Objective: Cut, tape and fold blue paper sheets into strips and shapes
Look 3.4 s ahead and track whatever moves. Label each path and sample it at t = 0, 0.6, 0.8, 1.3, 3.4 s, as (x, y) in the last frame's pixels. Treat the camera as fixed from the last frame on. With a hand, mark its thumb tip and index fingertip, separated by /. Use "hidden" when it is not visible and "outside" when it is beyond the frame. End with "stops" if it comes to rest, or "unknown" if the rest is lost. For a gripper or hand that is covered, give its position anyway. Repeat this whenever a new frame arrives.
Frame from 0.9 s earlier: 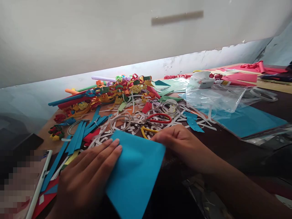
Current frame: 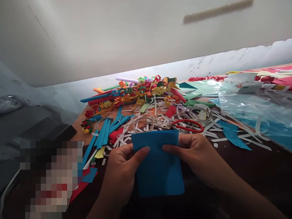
blue paper sheet: (158, 163) (160, 165) (159, 161) (147, 150) hidden
left hand: (152, 143)/(152, 141) (159, 149)/(154, 147) (163, 151)/(158, 156) (152, 144)/(143, 144) unknown
right hand: (160, 150)/(157, 145) (167, 136)/(170, 144) (169, 131)/(170, 131) (162, 149)/(157, 142) (179, 134)/(181, 130)

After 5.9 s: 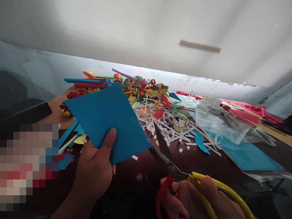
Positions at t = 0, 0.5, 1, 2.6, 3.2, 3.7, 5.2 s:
blue paper sheet: hidden (117, 127) hidden (135, 140) (139, 142) (153, 153) (125, 60)
blue paper sheet: hidden hidden hidden hidden (113, 127) hidden (136, 130)
scissors with red and yellow handles: (180, 176) (179, 165) (180, 154) (194, 124) (173, 128) (187, 125) (187, 125)
thin roll of white tape: hidden hidden hidden hidden hidden (147, 115) (153, 91)
right hand: (207, 162)/(182, 213) (205, 155)/(180, 202) (197, 143)/(175, 182) (209, 117)/(183, 149) (175, 131)/(178, 125) (169, 139)/(171, 144) (150, 96)/(145, 94)

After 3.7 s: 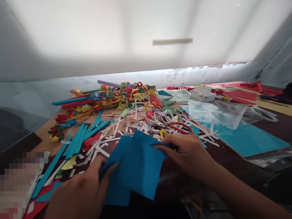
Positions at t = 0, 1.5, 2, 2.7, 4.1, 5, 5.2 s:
blue paper sheet: (141, 164) (91, 81) (130, 113) (133, 118) (132, 118) (132, 116) (127, 110)
thin roll of white tape: (130, 126) (129, 102) (144, 104) (144, 108) (143, 111) (144, 105) (144, 102)
right hand: (154, 146)/(159, 150) (130, 106)/(125, 105) (134, 102)/(135, 107) (135, 103)/(136, 108) (134, 106)/(136, 109) (131, 109)/(131, 111) (132, 105)/(128, 104)

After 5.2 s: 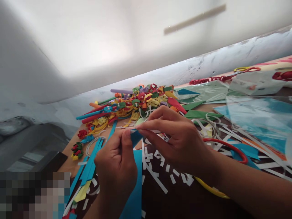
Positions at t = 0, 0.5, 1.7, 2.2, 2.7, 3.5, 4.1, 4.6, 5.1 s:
blue paper sheet: (136, 137) (140, 140) (138, 147) (136, 141) (132, 139) (135, 133) (138, 130) stops
thin roll of white tape: (155, 134) (166, 131) (161, 130) (159, 130) (156, 139) (154, 148) (153, 150) (154, 148) (152, 151)
left hand: (128, 129)/(137, 133) (123, 128)/(133, 139) (135, 128)/(139, 134) (134, 125)/(134, 128) (137, 131)/(136, 129) (136, 133)/(134, 136) (132, 133)/(131, 132) (128, 134)/(130, 132) (128, 134)/(130, 131)
right hand: (141, 131)/(135, 129) (145, 127)/(144, 114) (141, 127)/(142, 118) (144, 126)/(143, 113) (138, 137)/(140, 128) (135, 138)/(141, 143) (135, 140)/(140, 145) (135, 145)/(138, 148) (135, 150)/(136, 152)

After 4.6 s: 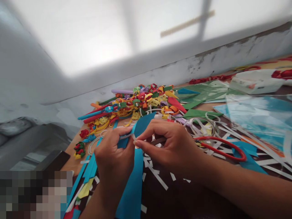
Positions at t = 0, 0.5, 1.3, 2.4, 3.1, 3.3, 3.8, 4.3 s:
blue paper sheet: (138, 129) (137, 129) (138, 130) (141, 144) (138, 139) (138, 141) (136, 146) (139, 160)
thin roll of white tape: (154, 145) (152, 148) (150, 153) (158, 136) (164, 124) (165, 123) (165, 121) (167, 117)
left hand: (129, 133)/(130, 130) (128, 132)/(131, 130) (132, 131)/(133, 129) (137, 126)/(143, 130) (131, 123)/(129, 124) (133, 125)/(129, 126) (131, 125)/(126, 129) (130, 133)/(120, 144)
right hand: (136, 142)/(138, 145) (136, 147)/(136, 149) (134, 152)/(136, 153) (142, 125)/(146, 130) (144, 120)/(146, 113) (143, 121)/(147, 115) (143, 126)/(143, 114) (144, 128)/(144, 114)

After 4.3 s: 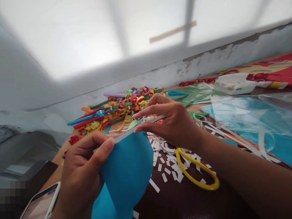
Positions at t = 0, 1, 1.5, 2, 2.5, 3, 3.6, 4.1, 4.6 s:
blue paper sheet: (128, 165) (130, 174) (132, 193) (127, 200) (132, 198) (130, 200) (139, 201) (137, 202) (137, 206)
scissors with red and yellow handles: (186, 158) (186, 158) (186, 158) (186, 158) (186, 158) (186, 158) (186, 158) (181, 150) (198, 141)
thin roll of white tape: (155, 121) (155, 147) (151, 144) (148, 147) (151, 143) (152, 140) (144, 148) hidden hidden
left hand: (118, 139)/(109, 150) (132, 150)/(129, 146) (138, 162)/(137, 164) (143, 161)/(139, 160) (144, 164)/(141, 150) (146, 168)/(132, 176) (147, 155)/(145, 166) (133, 150)/(133, 153) (139, 152)/(139, 157)
right hand: (133, 132)/(133, 118) (137, 137)/(139, 136) (133, 148)/(136, 146) (132, 148)/(135, 148) (133, 142)/(136, 143) (134, 138)/(138, 140) (132, 138)/(138, 141) (173, 146)/(192, 143) (191, 167)/(206, 162)

